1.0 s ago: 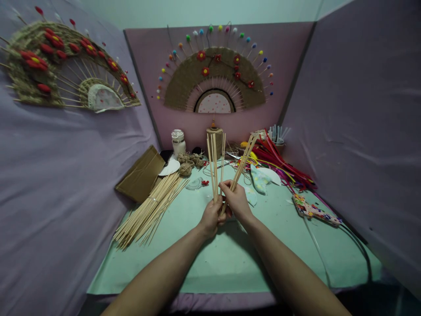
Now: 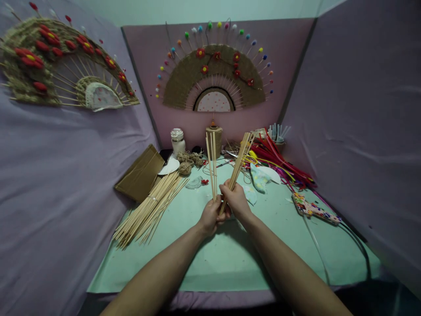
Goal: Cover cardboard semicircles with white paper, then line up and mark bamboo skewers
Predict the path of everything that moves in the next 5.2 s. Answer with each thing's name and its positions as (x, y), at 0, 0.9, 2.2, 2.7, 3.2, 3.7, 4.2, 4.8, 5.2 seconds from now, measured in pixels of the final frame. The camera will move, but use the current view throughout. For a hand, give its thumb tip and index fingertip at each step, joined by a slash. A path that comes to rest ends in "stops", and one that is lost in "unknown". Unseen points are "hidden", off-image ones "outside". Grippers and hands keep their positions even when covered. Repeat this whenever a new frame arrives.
small bunch of bamboo skewers: (235, 174) (236, 176) (232, 161) (209, 163) (206, 159) (205, 159) (213, 169) (212, 172) (204, 185)
right hand: (220, 185)/(225, 188) (218, 184)/(220, 187) (216, 166)/(216, 174) (196, 169)/(203, 182) (194, 169)/(202, 181) (200, 175)/(201, 173) (204, 175)/(208, 177) (212, 178)/(215, 183) (241, 181)/(244, 183)

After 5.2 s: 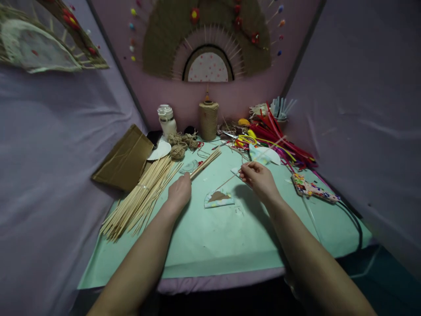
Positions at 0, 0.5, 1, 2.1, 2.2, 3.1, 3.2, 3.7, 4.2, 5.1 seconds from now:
single bamboo skewer: (250, 164) (253, 189) (256, 199) (252, 200) (252, 200) (253, 201) (253, 201) (257, 200) (255, 199) hidden
left hand: (190, 180)/(191, 181) (203, 182)/(202, 180) (222, 203)/(223, 207) (210, 211)/(212, 198) (212, 217)/(216, 206) (230, 238)/(223, 216) (230, 238)/(224, 216) (231, 239)/(224, 215) (223, 230)/(222, 211) (198, 173)/(199, 173)
right hand: (240, 164)/(243, 166) (248, 183)/(251, 189) (246, 200)/(248, 206) (237, 203)/(228, 203) (236, 204)/(228, 204) (237, 205)/(227, 204) (237, 205)/(228, 204) (235, 204)/(228, 203) (235, 204)/(228, 203) (211, 194)/(208, 192)

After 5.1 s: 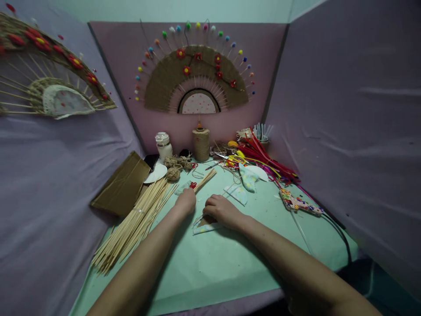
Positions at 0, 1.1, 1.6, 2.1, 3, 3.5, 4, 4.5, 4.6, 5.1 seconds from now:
small bunch of bamboo skewers: (197, 188) (201, 162) (237, 152) (260, 183) (232, 220) (228, 221) (228, 220) (229, 221) stops
paper-edged semicircle with brown cardboard center: (205, 225) (205, 225) (210, 223) (210, 207) (209, 187) stops
clear plastic protractor: (182, 188) (182, 188) (182, 188) (182, 188) (182, 188) (182, 188) (179, 201) (174, 217) (170, 226) (170, 231)
left hand: (194, 194)/(195, 194) (209, 190)/(209, 196) (215, 220)/(213, 199) (219, 188)/(220, 181) (208, 231)/(210, 226) (198, 213)/(201, 202) (192, 192)/(189, 187) (167, 218)/(169, 213) (165, 229)/(167, 222) (165, 232)/(167, 226)
right hand: (206, 214)/(203, 213) (191, 170)/(192, 172) (225, 160)/(224, 163) (250, 179)/(249, 182) (249, 219)/(244, 208) (227, 234)/(223, 210) (226, 234)/(223, 210) (227, 235)/(225, 209) (225, 239)/(222, 211) (219, 255)/(217, 216)

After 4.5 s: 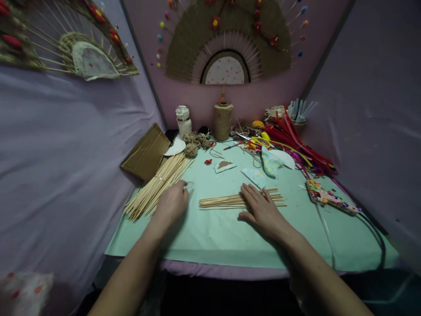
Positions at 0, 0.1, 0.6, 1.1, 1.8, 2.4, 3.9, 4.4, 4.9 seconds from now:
clear plastic protractor: (189, 188) (185, 195) (185, 199) (187, 199) (186, 201) (190, 195) (198, 198) (194, 198) (194, 199)
left hand: (183, 187)/(184, 183) (181, 196)/(182, 191) (180, 199)/(182, 194) (182, 199)/(184, 194) (182, 198)/(183, 193) (187, 197)/(186, 191) (194, 202)/(195, 190) (191, 204)/(191, 192) (191, 204)/(191, 193)
right hand: (238, 212)/(239, 188) (236, 215)/(236, 189) (228, 227)/(230, 194) (225, 232)/(232, 197) (225, 220)/(233, 193) (224, 222)/(232, 194) (222, 223)/(232, 193) (216, 234)/(221, 198) (220, 228)/(225, 194)

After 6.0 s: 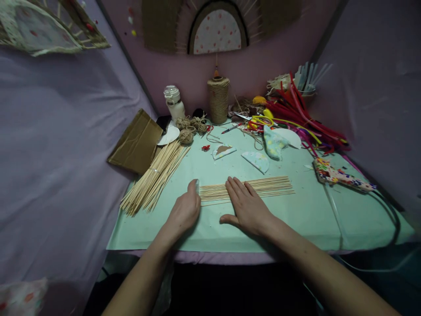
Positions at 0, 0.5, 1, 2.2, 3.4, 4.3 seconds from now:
clear plastic protractor: (197, 187) (197, 187) (197, 187) (180, 188) stops
left hand: (196, 193)/(195, 181) (196, 194)/(195, 182) (196, 194)/(195, 181) (214, 203)/(216, 188) (225, 195)/(228, 192) (225, 196)/(228, 186)

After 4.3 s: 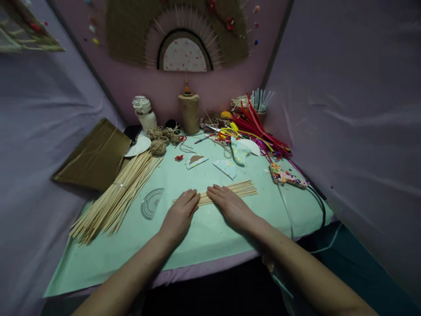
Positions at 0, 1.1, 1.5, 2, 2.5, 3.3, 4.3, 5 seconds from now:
left hand: (198, 205)/(202, 196) (214, 229)/(200, 196) (213, 229)/(200, 196) (214, 229)/(201, 195) (215, 230)/(201, 196) (214, 229)/(200, 195) (213, 230)/(193, 196) (157, 202)/(147, 198)
right hand: (219, 201)/(206, 192) (213, 208)/(206, 190) (217, 200)/(210, 195) stops

